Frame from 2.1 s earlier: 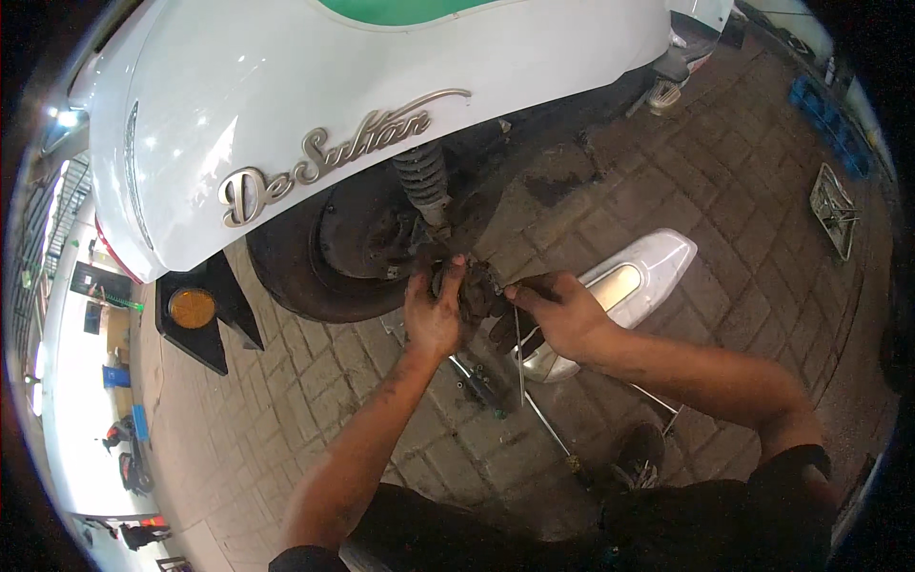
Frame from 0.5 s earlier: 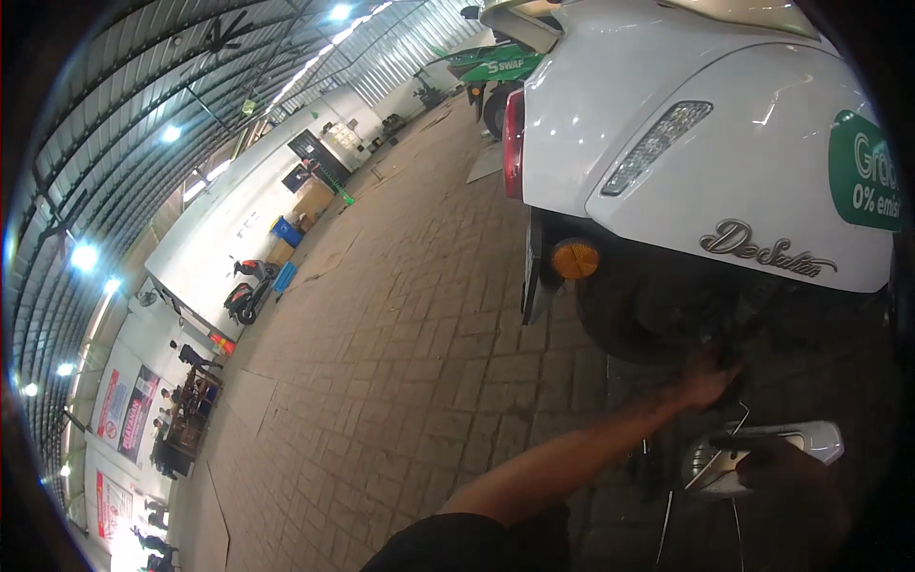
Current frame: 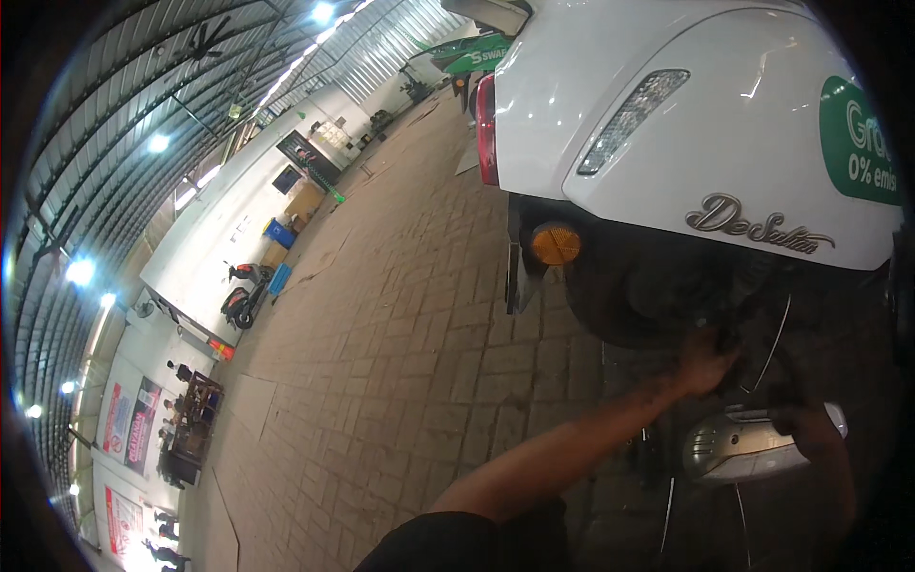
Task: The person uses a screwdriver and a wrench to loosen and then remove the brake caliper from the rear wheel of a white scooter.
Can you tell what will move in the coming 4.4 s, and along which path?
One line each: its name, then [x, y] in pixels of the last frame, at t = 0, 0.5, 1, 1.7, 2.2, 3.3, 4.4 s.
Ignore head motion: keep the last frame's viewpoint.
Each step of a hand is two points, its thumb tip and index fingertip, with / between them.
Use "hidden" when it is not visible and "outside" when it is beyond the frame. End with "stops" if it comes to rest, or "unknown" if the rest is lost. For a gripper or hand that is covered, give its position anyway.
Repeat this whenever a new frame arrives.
dark metal brake caliper: [725, 347] [719, 360] [728, 357] [702, 363] [707, 363] [709, 366] [715, 355]
L-shaped hex key: [773, 343] [737, 394] [776, 337] [752, 366] [732, 388] [714, 447] hidden
left hand: [741, 344]/[728, 331] [732, 347]/[721, 329] [738, 341]/[726, 330] [703, 350]/[710, 331] [699, 351]/[722, 333] [714, 352]/[717, 334] [696, 315]/[720, 330]
right hand: [764, 431]/[759, 403] [739, 464]/[732, 422] [758, 428]/[758, 386] [737, 448]/[728, 404] [743, 448]/[736, 406] [734, 383]/[725, 384] [752, 498]/[759, 488]

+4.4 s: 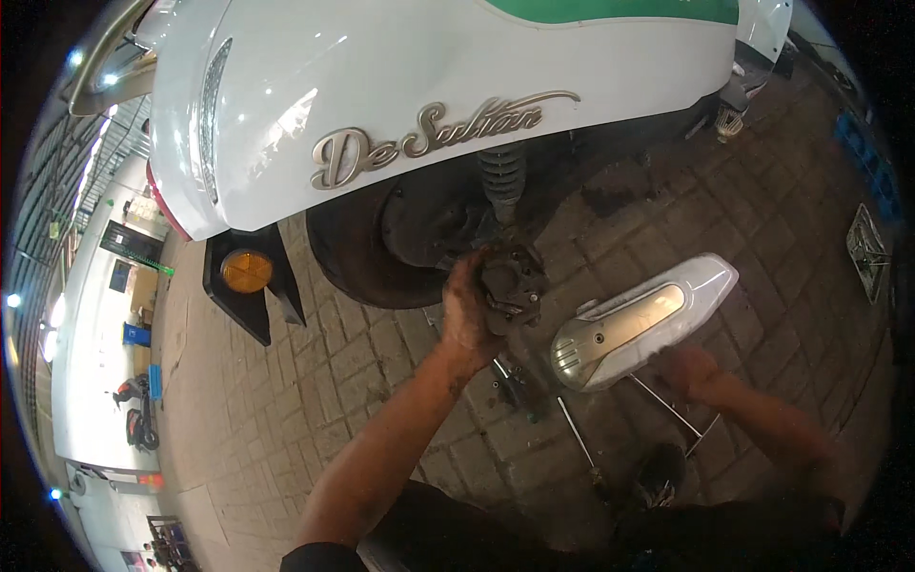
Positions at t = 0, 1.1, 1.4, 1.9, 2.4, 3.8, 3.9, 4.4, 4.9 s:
dark metal brake caliper: [509, 282] [516, 284] [520, 282] [539, 287] [530, 284] [510, 305] [511, 305] [525, 300] [519, 288]
left hand: [463, 253]/[505, 253] [470, 270]/[501, 258] [471, 271]/[508, 252] [504, 306]/[504, 274] [473, 276]/[508, 259] [468, 283]/[495, 274] [469, 288]/[495, 275] [477, 296]/[504, 276] [488, 273]/[507, 267]
right hand: [652, 379]/[654, 366] [563, 318]/[566, 281] [574, 330]/[575, 296] [576, 379]/[579, 357] [579, 302]/[585, 270] [554, 305]/[552, 299] [552, 309]/[551, 302] [553, 299]/[553, 254] [512, 315]/[526, 244]

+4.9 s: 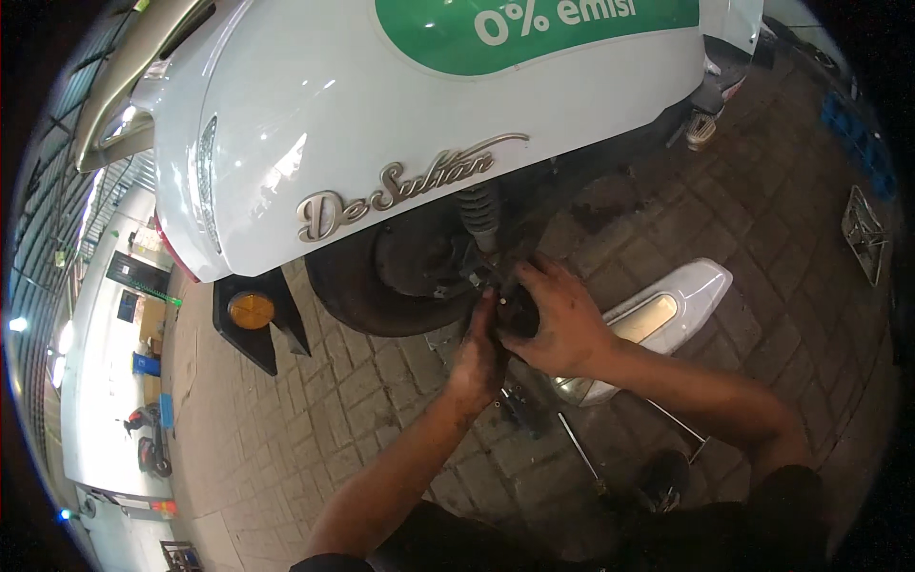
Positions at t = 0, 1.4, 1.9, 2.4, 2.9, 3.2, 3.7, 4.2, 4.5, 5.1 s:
dark metal brake caliper: [516, 307] [504, 286] [517, 279] [463, 337] [404, 285] [410, 282] [465, 317] [470, 319] [474, 314] [470, 321]
T-handle socket wrench: [672, 418] [672, 418] [672, 418] [663, 408] [664, 406] [677, 404] [711, 437] [634, 308] [558, 313] [541, 317]
white and silver swingarm cover: [643, 323] [643, 323] [643, 323] [643, 323] [643, 323] [639, 336] [624, 339] stops
left hand: [485, 295]/[507, 286] [466, 260]/[516, 253] [463, 250]/[522, 246] [450, 322]/[469, 304] [445, 294]/[415, 268] [440, 296]/[423, 276] [484, 345]/[450, 267] [489, 345]/[443, 265] [494, 342]/[449, 262] [493, 338]/[458, 268]
right hand: [509, 335]/[519, 265] [557, 322]/[560, 278] [569, 316]/[569, 291] [669, 421]/[666, 406] [668, 427]/[670, 399] [690, 434]/[693, 421] [728, 478]/[723, 461] [679, 382]/[666, 355] [608, 367]/[595, 356] [591, 362]/[581, 355]

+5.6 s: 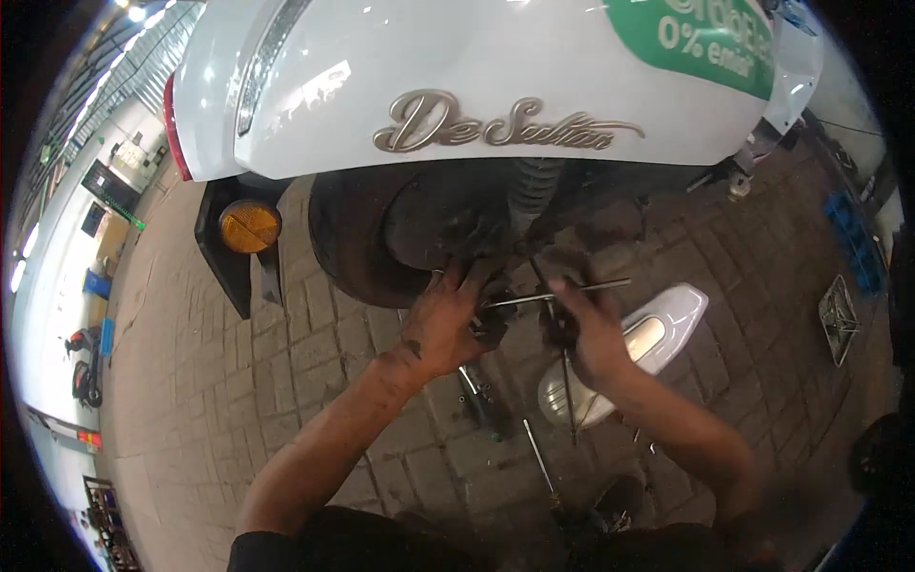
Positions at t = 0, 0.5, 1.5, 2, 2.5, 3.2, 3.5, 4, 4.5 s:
dark metal brake caliper: [486, 309] [510, 307] [494, 300] [494, 295] [480, 294] [494, 299] [498, 297] [492, 290] [484, 303]
T-handle socket wrench: [565, 365] [550, 297] [586, 332] [586, 333] [558, 343] [494, 366] [504, 363] [505, 372] [517, 369]
screwdriver with yellow and black handle: [545, 470] [545, 470] [544, 455] [425, 413] [451, 354] [412, 390] [429, 395] [462, 393] [484, 404]
left hand: [494, 335]/[492, 258] [510, 345]/[491, 262] [558, 484]/[535, 469] [425, 435]/[428, 420] [442, 380]/[449, 358] [415, 422]/[437, 377] [427, 418]/[440, 423] [467, 419]/[466, 435] [490, 437]/[518, 432]
right hand: [547, 294]/[547, 281] [529, 303]/[522, 274] [531, 281]/[523, 275] [536, 273]/[523, 268] [512, 272]/[511, 271] [524, 285]/[526, 280] [532, 290]/[530, 288] [540, 292]/[530, 296] [541, 294]/[531, 297]

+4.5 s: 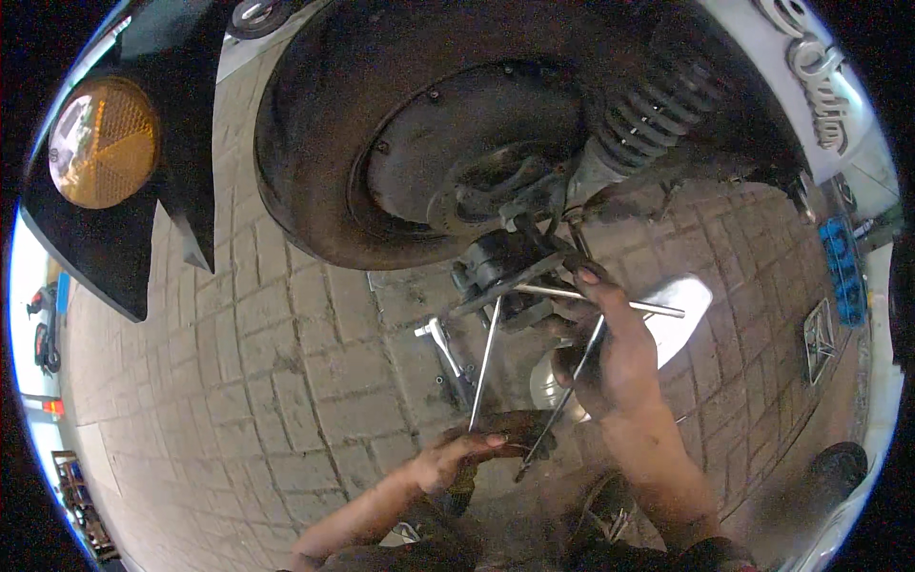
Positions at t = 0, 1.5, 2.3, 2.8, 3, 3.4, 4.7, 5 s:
dark metal brake caliper: [508, 275] [506, 256] [503, 266] [510, 274] [497, 274] [511, 290] hidden hidden
T-handle socket wrench: [570, 386] [564, 361] [591, 304] [591, 303] [582, 297] [689, 352] [638, 411] [638, 411]
screwdriver with yellow and black handle: [479, 398] [480, 394] [428, 374] [426, 407] [426, 407] [426, 407] hidden hidden
left hand: [487, 440]/[516, 430] [510, 413]/[518, 436] [428, 393]/[426, 395] [449, 354]/[432, 307] [485, 323]/[464, 273] [489, 337]/[484, 319] unknown
right hand: [596, 275]/[569, 274] [594, 271]/[568, 268] [551, 277]/[558, 269] [536, 291]/[539, 273] [531, 300]/[541, 281] [531, 289]/[553, 274] [689, 440]/[699, 417] [690, 450]/[700, 429]

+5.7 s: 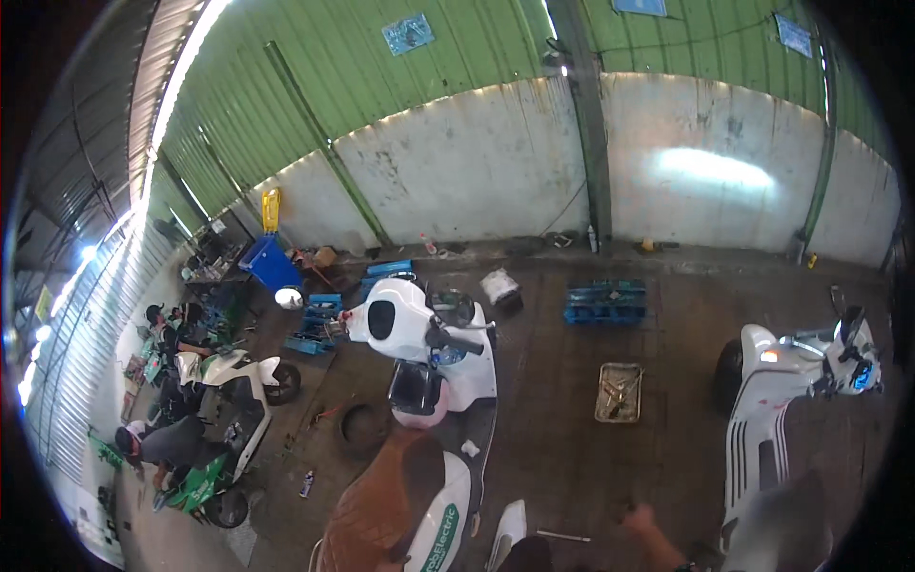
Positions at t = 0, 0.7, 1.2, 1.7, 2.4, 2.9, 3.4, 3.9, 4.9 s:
left hand: [406, 559]/[389, 548] [451, 457]/[454, 461] [455, 363]/[452, 376] [434, 348]/[430, 366] [387, 336]/[382, 356] [392, 349]/[383, 369] [442, 342]/[421, 367] [446, 357]/[444, 377] [375, 319]/[371, 330]
right hand: [613, 521]/[616, 513] [672, 384]/[677, 385] [615, 264]/[620, 264] [539, 288]/[539, 289] [466, 237]/[475, 239] [416, 287]/[423, 288] [443, 262]/[446, 262] [454, 259]/[459, 259] [420, 291]/[426, 290]

